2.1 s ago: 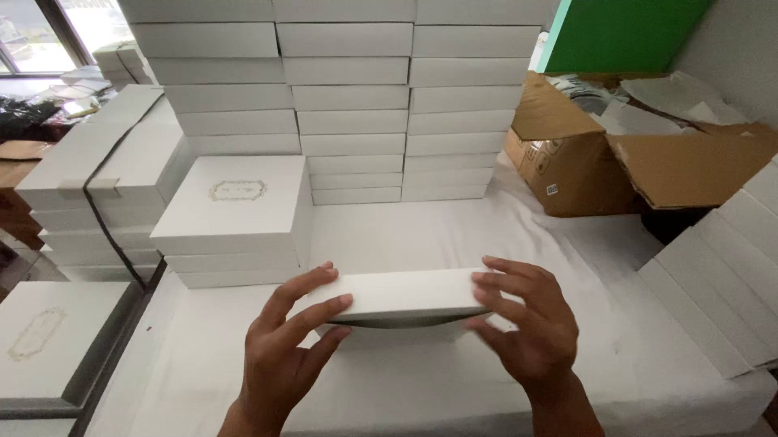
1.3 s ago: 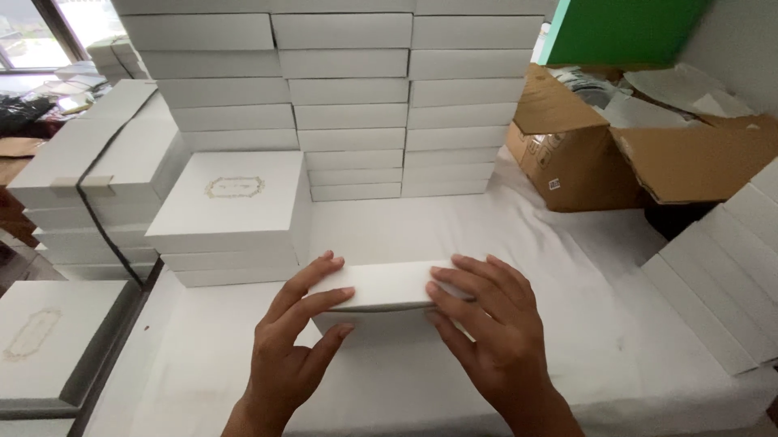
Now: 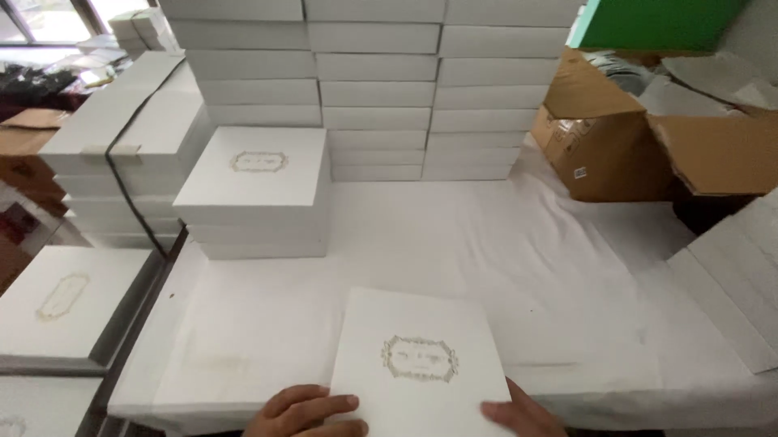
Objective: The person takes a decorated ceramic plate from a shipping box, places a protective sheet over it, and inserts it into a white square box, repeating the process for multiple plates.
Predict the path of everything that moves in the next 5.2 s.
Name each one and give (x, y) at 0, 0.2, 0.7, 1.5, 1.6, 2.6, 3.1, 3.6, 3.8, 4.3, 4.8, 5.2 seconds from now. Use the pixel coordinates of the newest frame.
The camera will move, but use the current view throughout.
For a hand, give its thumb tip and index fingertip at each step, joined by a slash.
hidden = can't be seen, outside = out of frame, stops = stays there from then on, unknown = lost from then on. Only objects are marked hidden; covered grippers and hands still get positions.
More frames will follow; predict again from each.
white square box with gold emblem: (417, 364) (412, 357) (280, 173) (245, 159) (246, 159) (249, 152) stops
white square box with gold emblem: (66, 301) (66, 301) (66, 301) (66, 301) (66, 301) (59, 307) (24, 303) (280, 399) (388, 298) (399, 209) stops
left hand: outside/(368, 429) (298, 407)/(295, 379) (208, 211)/(198, 206) (198, 196)/(164, 168) (196, 193)/(162, 166) (116, 362)/(83, 314) outside outside/(162, 409) (319, 381)/(322, 330) (371, 266)/(372, 250) (386, 284)/(390, 235) (398, 265)/(390, 230)
right hand: (487, 406)/(478, 374) (475, 398)/(460, 361) (332, 173)/(331, 177) (267, 197)/(286, 149) (268, 196)/(285, 148) (372, 294)/(372, 234) (373, 277)/(374, 231) (397, 395)/(411, 288) (451, 334)/(464, 285) (441, 249)/(439, 215) (617, 89)/(594, 83) (648, 71)/(618, 78)

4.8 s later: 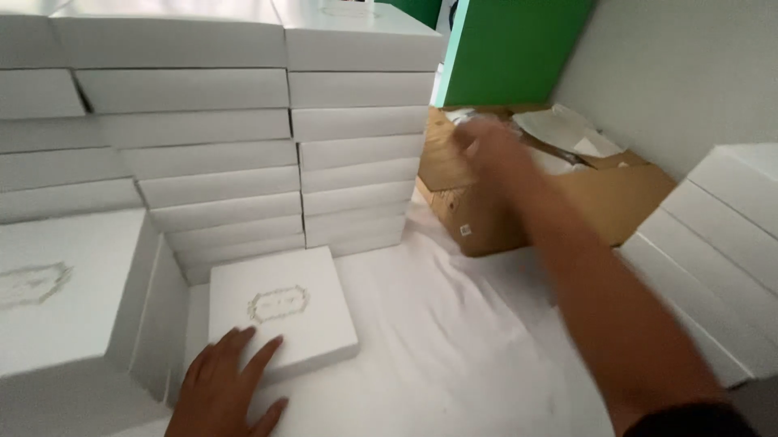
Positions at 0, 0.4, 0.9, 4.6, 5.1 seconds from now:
left hand: (280, 403)/(277, 341) (289, 384)/(275, 339) (273, 411)/(273, 360) (265, 407)/(264, 369) (257, 403)/(263, 372)
right hand: (480, 157)/(460, 152) (503, 131)/(481, 136) (485, 142)/(485, 134) (486, 150)/(490, 154) (500, 158)/(491, 159)

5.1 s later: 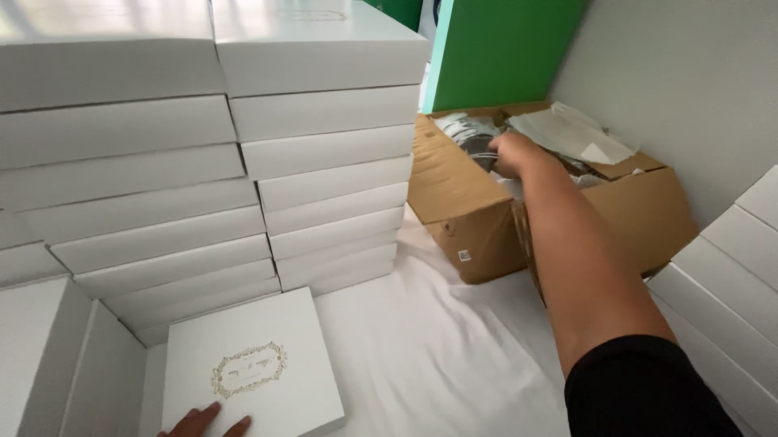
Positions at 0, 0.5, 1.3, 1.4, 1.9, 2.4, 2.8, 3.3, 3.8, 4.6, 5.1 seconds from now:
blue floral ceramic plate: hidden (494, 160) (578, 31) (565, 67) outside outside outside outside outside (460, 350) (453, 376)
blue floral ceramic plate: hidden (494, 166) hidden hidden hidden hidden hidden outside outside stops
translucent white protective sheet: hidden hidden (573, 131) (550, 191) hidden hidden hidden hidden outside outside outside
right hand: (502, 165)/(492, 165) (518, 163)/(489, 164) (632, 15)/(644, 7) (627, 64)/(646, 52) outside/(424, 434) outside outside outside outside (509, 324)/(510, 339) (478, 343)/(494, 327)

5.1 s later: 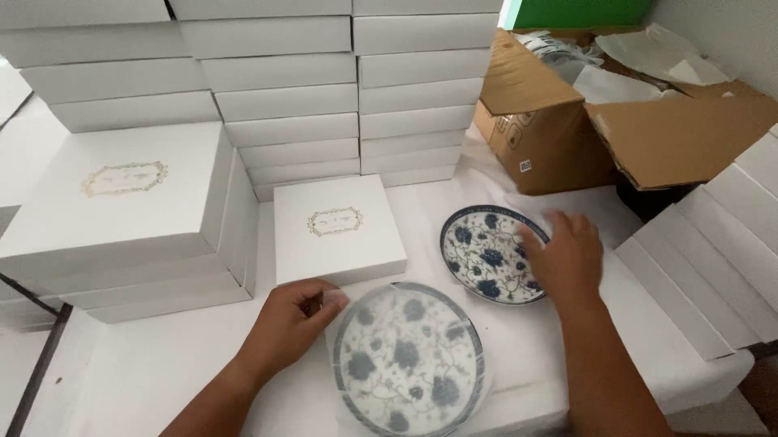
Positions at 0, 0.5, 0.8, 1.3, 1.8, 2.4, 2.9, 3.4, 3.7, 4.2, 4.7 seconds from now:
blue floral ceramic plate: (494, 255) (500, 264) (500, 264) (500, 264) (500, 264) (500, 264) (499, 259) (512, 254) (502, 264) (503, 281) (497, 294)
translucent white protective sheet: (410, 357) (401, 304) (402, 334) (408, 361) (404, 364) (406, 364) stops
left hand: (344, 302)/(343, 315) (325, 304)/(330, 322) (347, 413)/(344, 417) outside (386, 393)/(372, 324) (402, 428)/(368, 326) (333, 360)/(322, 315) (337, 368)/(331, 318) (329, 382)/(331, 317) outside/(380, 427) outside
right hand: (521, 234)/(537, 227) (487, 279)/(496, 291) (483, 391)/(504, 394) (486, 419)/(507, 419) (413, 382)/(414, 313) (424, 385)/(433, 300) (543, 266)/(541, 263) (582, 267)/(570, 244) (573, 274)/(565, 249) (579, 287)/(563, 260) (574, 295)/(562, 268)

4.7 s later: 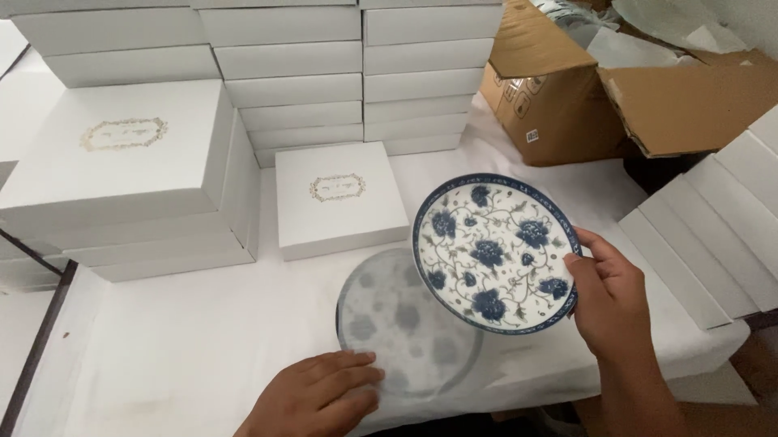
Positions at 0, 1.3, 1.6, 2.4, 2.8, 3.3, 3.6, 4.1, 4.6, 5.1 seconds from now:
white square box with gold emblem: (338, 194) (338, 194) (338, 194) (338, 194) (338, 194) (338, 194) (338, 194) (345, 325) (336, 384) (302, 393)
blue floral ceramic plate: (496, 254) (419, 315) (418, 319) (414, 323) (467, 273) (489, 237) (496, 244) stops
blue floral ceramic plate: (406, 325) (406, 325) (408, 326) (413, 329) (466, 278) (489, 242) hidden hidden hidden hidden
translucent white protective sheet: (407, 325) hidden hidden hidden hidden (507, 289) hidden hidden hidden hidden
left hand: (373, 403)/(372, 393) (364, 386)/(361, 387) (362, 386)/(365, 386) (360, 357)/(344, 303) (356, 366)/(344, 301) (331, 326)/(282, 266) (321, 277)/(267, 234) (280, 362)/(253, 310) outside/(244, 381) (261, 434)/(240, 363)
right hand: (572, 256)/(562, 232) (491, 298)/(487, 270) (485, 301)/(478, 275) (459, 306)/(448, 298) (512, 270)/(502, 260) (531, 227)/(545, 231) (390, 238)/(407, 171) (416, 343)/(422, 292) (393, 399)/(424, 324) (363, 396)/(322, 350)

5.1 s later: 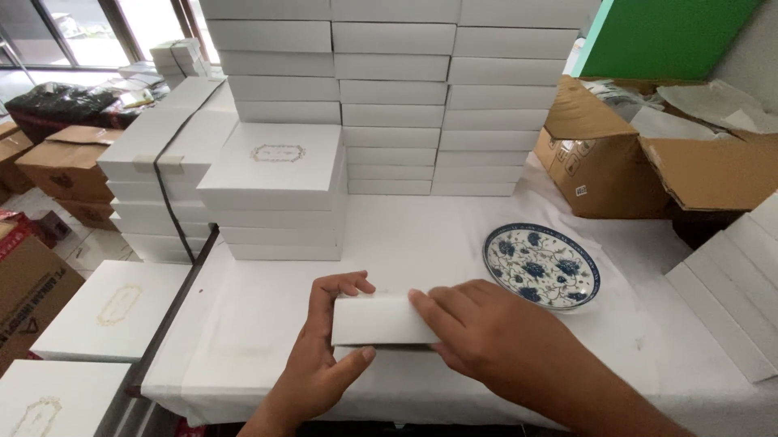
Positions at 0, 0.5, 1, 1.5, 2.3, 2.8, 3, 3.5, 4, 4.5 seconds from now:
white square box with gold emblem: (401, 319) (402, 325) (431, 333) (419, 317) (394, 260) (404, 252) (399, 249) (438, 253) (442, 267) (447, 274)
translucent white protective sheet: hidden hidden hidden hidden (527, 304) (599, 236) (610, 236) (586, 232) hidden hidden
left hand: (367, 347)/(359, 297) (379, 335)/(340, 329) (384, 343)/(385, 312) (325, 346)/(369, 288) (345, 332)/(341, 258) (464, 311)/(443, 245) (479, 307)/(467, 261) (508, 359)/(506, 319) (496, 387)/(495, 339) (406, 270)/(396, 250)
right hand: (436, 344)/(415, 298) (437, 353)/(425, 301) (448, 327)/(440, 298) (478, 312)/(518, 221) (619, 248)/(618, 262) (587, 278)/(584, 273) (596, 280)/(595, 270) (568, 275)/(564, 263) (533, 269)/(533, 265) (540, 253)/(527, 261)

